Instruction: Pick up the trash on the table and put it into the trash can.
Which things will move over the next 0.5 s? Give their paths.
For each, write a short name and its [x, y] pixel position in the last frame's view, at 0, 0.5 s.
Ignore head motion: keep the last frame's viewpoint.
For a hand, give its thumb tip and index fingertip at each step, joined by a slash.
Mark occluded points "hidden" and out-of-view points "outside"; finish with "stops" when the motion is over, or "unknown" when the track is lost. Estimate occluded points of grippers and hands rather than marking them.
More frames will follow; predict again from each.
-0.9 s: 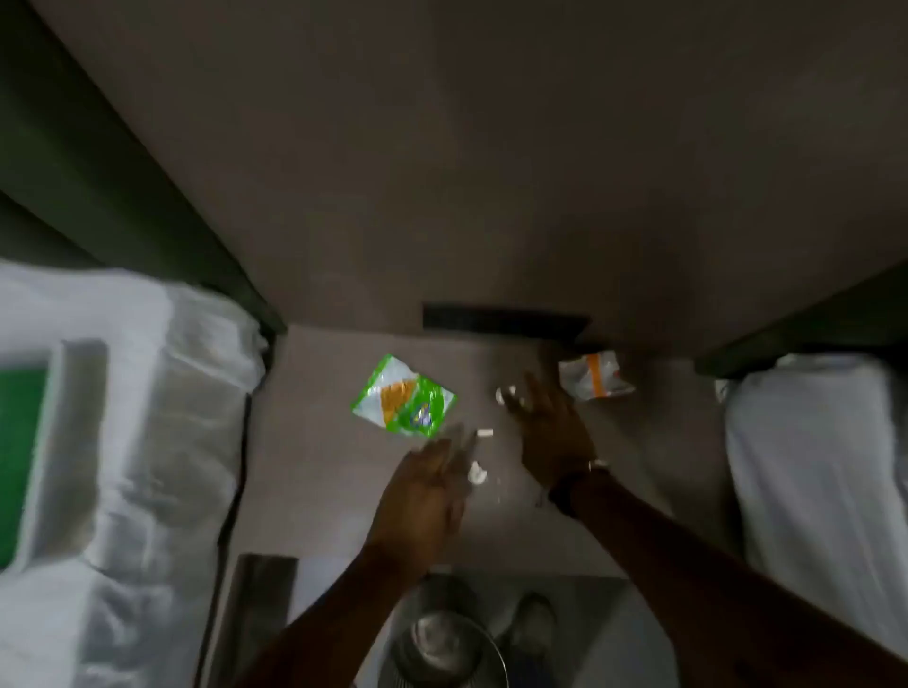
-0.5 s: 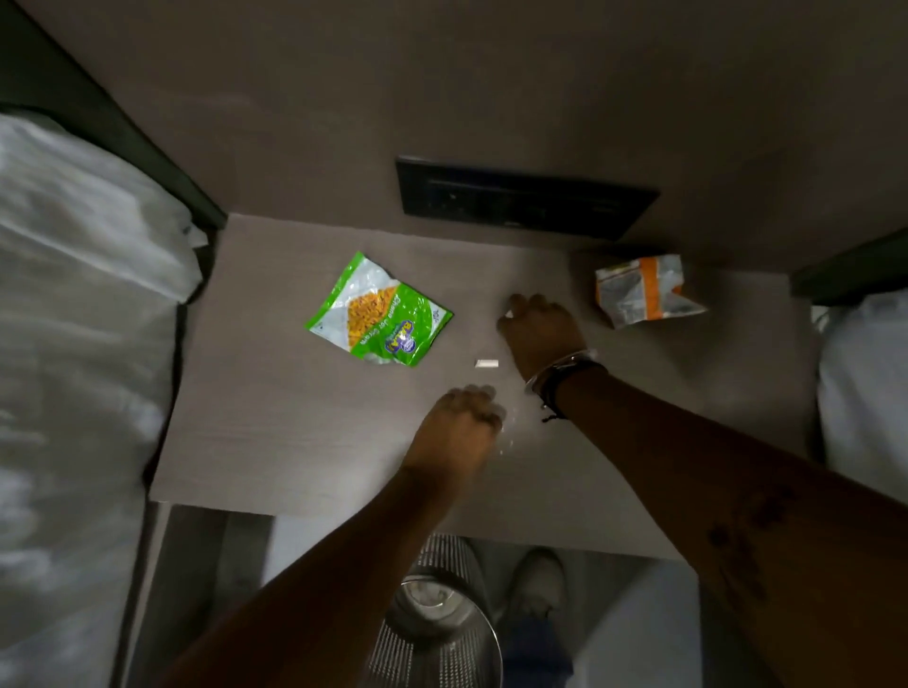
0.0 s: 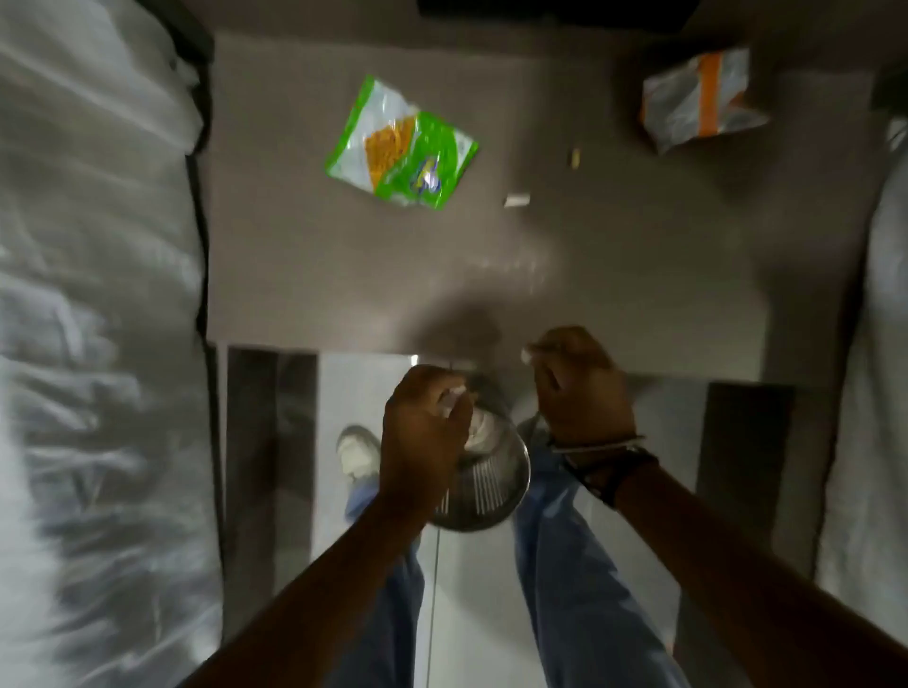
crumpled white paper scrap: [453, 400] [438, 446]
left hand: [465, 406]/[455, 396] [426, 377]/[420, 361]
right hand: [534, 382]/[525, 378] [525, 363]/[526, 368]

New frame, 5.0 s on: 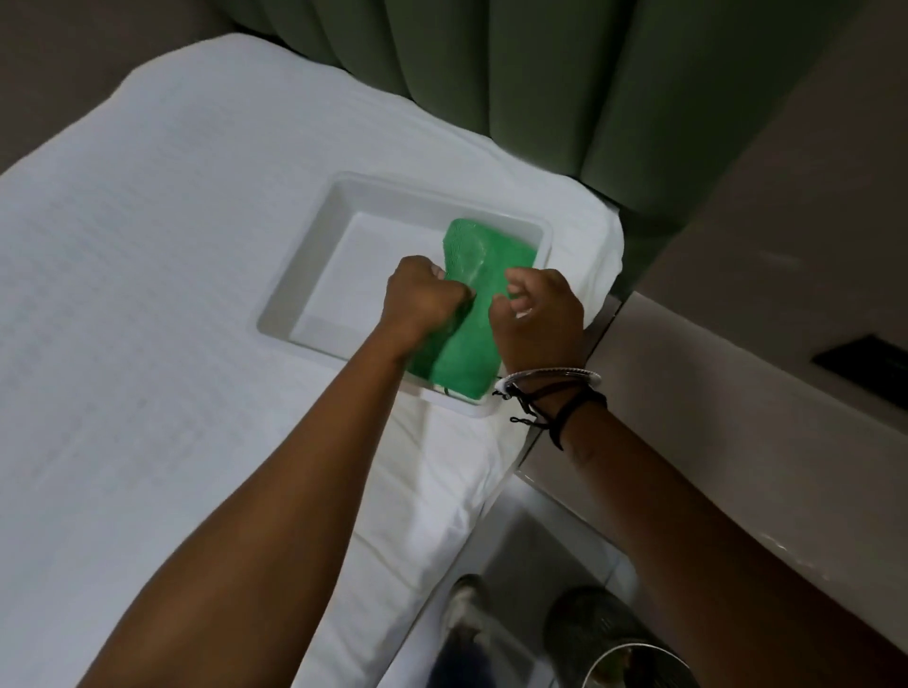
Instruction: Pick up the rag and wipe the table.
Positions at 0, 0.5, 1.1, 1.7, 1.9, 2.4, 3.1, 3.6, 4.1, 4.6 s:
green rag: [475, 305] [746, 482] [883, 551] [775, 555] [754, 623] [747, 596] [672, 672] outside [640, 457] [469, 304]
perforated metal trash can: [617, 653] [617, 653] outside [650, 653] [639, 653] [639, 652] [631, 642] [641, 651] [643, 637] [643, 637]
left hand: [470, 296]/[454, 294] [759, 489]/[717, 466] outside outside outside outside [613, 683]/[608, 681] [653, 660]/[646, 654] [600, 452]/[612, 419] [441, 307]/[443, 304]
right hand: [504, 298]/[512, 274] [768, 466]/[720, 432] [886, 584]/[892, 546] [753, 578]/[732, 536] [731, 651]/[702, 598] [783, 625]/[756, 580] [681, 674]/[666, 647] outside/[769, 668] [648, 463]/[650, 416] [492, 308]/[514, 269]

